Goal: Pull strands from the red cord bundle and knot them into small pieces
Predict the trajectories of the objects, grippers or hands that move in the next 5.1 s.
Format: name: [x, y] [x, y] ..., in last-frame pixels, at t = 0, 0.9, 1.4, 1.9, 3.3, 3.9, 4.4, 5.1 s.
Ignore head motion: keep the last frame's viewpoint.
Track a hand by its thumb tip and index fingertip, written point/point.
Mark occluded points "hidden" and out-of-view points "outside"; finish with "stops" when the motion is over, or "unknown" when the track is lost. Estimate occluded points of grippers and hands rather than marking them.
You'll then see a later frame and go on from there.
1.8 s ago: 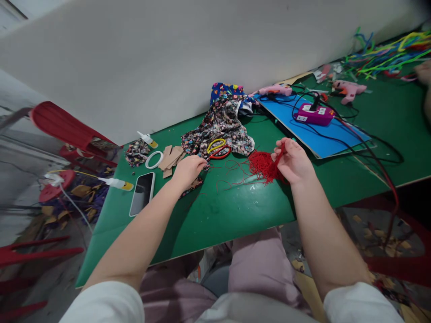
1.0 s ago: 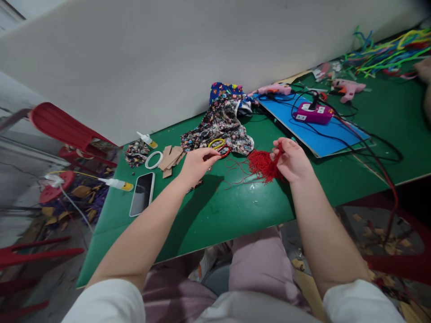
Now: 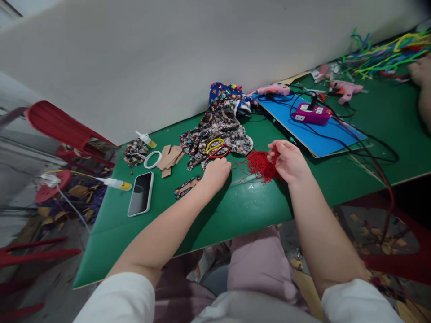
small bunch of red cord strands: [274, 157] [235, 169] [238, 166] [235, 165] [225, 173] [225, 176] [224, 178] [224, 179]
left hand: [226, 170]/[227, 172] [218, 157]/[219, 160] [214, 166]/[216, 165] [216, 165]/[217, 165] [218, 165]/[219, 167] [219, 169]/[220, 168] [217, 168]/[217, 170] [209, 166]/[211, 166]
right hand: [276, 143]/[275, 144] [229, 159]/[230, 161] [232, 154]/[234, 155] [230, 154]/[232, 154] [222, 167]/[223, 167] [221, 171]/[222, 170] [221, 174]/[221, 173] [221, 175]/[221, 174]

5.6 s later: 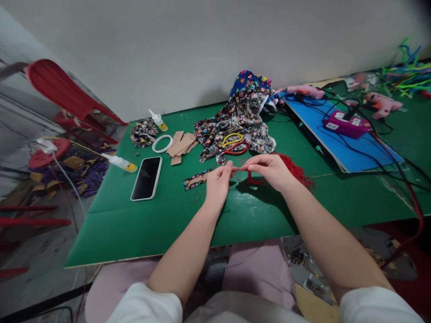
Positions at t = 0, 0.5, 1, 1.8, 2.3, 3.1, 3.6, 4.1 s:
left hand: [232, 161]/[237, 170] [241, 166]/[240, 164] [245, 171]/[246, 174] [250, 177]/[251, 183] [250, 177]/[251, 184] [241, 167]/[243, 162] [244, 169]/[243, 168] [246, 170]/[245, 174]

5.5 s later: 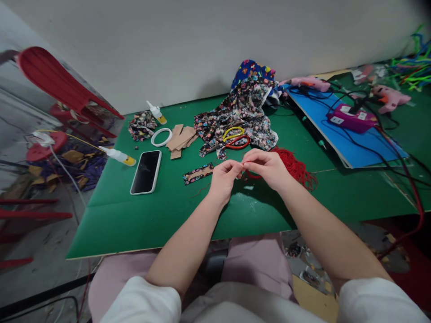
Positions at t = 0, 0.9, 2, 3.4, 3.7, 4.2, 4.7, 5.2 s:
small bunch of red cord strands: [246, 171] [244, 168] [240, 164] [191, 176] [171, 177] [176, 178] [167, 185] [151, 181]
left hand: [243, 163]/[242, 170] [239, 157]/[246, 158] [244, 161]/[241, 167] [185, 180]/[191, 183] [169, 179]/[175, 182] [170, 181]/[177, 181] [160, 185]/[169, 189] [148, 183]/[158, 185]
right hand: [243, 166]/[244, 166] [244, 161]/[243, 161] [242, 165]/[241, 158] [193, 180]/[192, 178] [171, 179]/[170, 171] [181, 175]/[176, 174] [170, 185]/[168, 184] [148, 186]/[149, 183]

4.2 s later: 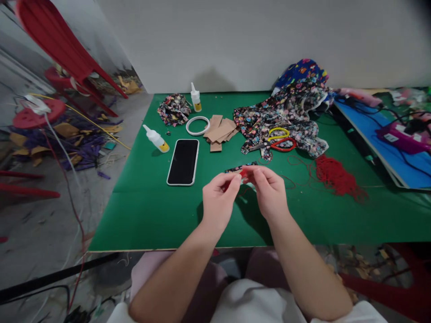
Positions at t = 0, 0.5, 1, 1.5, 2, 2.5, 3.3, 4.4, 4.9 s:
small bunch of red cord strands: [244, 174] [238, 181] [226, 174] [218, 170] [210, 168] [212, 168] [204, 164] [210, 164] [212, 167]
left hand: [240, 176]/[243, 178] [232, 180]/[235, 185] [223, 176]/[226, 179] [214, 173]/[219, 175] [208, 172]/[214, 172] [211, 174]/[218, 171] [199, 167]/[206, 170] [208, 169]/[214, 169] [209, 169]/[217, 172]
right hand: [252, 171]/[243, 169] [243, 181]/[240, 180] [229, 179]/[226, 177] [222, 167]/[217, 171] [214, 169]/[211, 170] [214, 167]/[214, 170] [210, 169]/[207, 166] [213, 164]/[214, 162] [210, 171]/[208, 166]

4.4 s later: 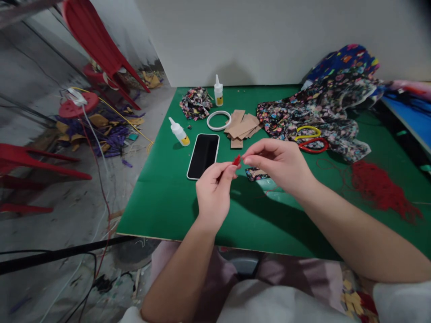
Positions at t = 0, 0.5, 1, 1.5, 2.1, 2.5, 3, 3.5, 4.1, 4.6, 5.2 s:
right hand: [242, 161]/[241, 160] [238, 169]/[236, 163] [247, 153]/[242, 154] [241, 160]/[240, 161] [239, 162]/[237, 160] [242, 159]/[240, 161] [239, 164]/[238, 163] [242, 160]/[242, 163] [241, 159]/[241, 164] [246, 158]/[250, 148] [243, 166]/[246, 150]

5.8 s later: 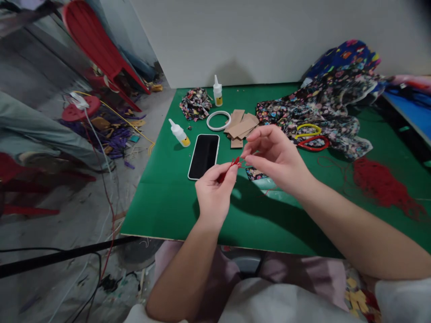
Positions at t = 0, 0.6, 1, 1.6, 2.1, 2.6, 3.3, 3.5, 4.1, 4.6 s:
right hand: [246, 159]/[250, 143] [243, 164]/[247, 146] [244, 164]/[248, 147] [243, 161]/[247, 143] [244, 159]/[250, 141] [245, 157]/[252, 137] [242, 159]/[240, 162] stops

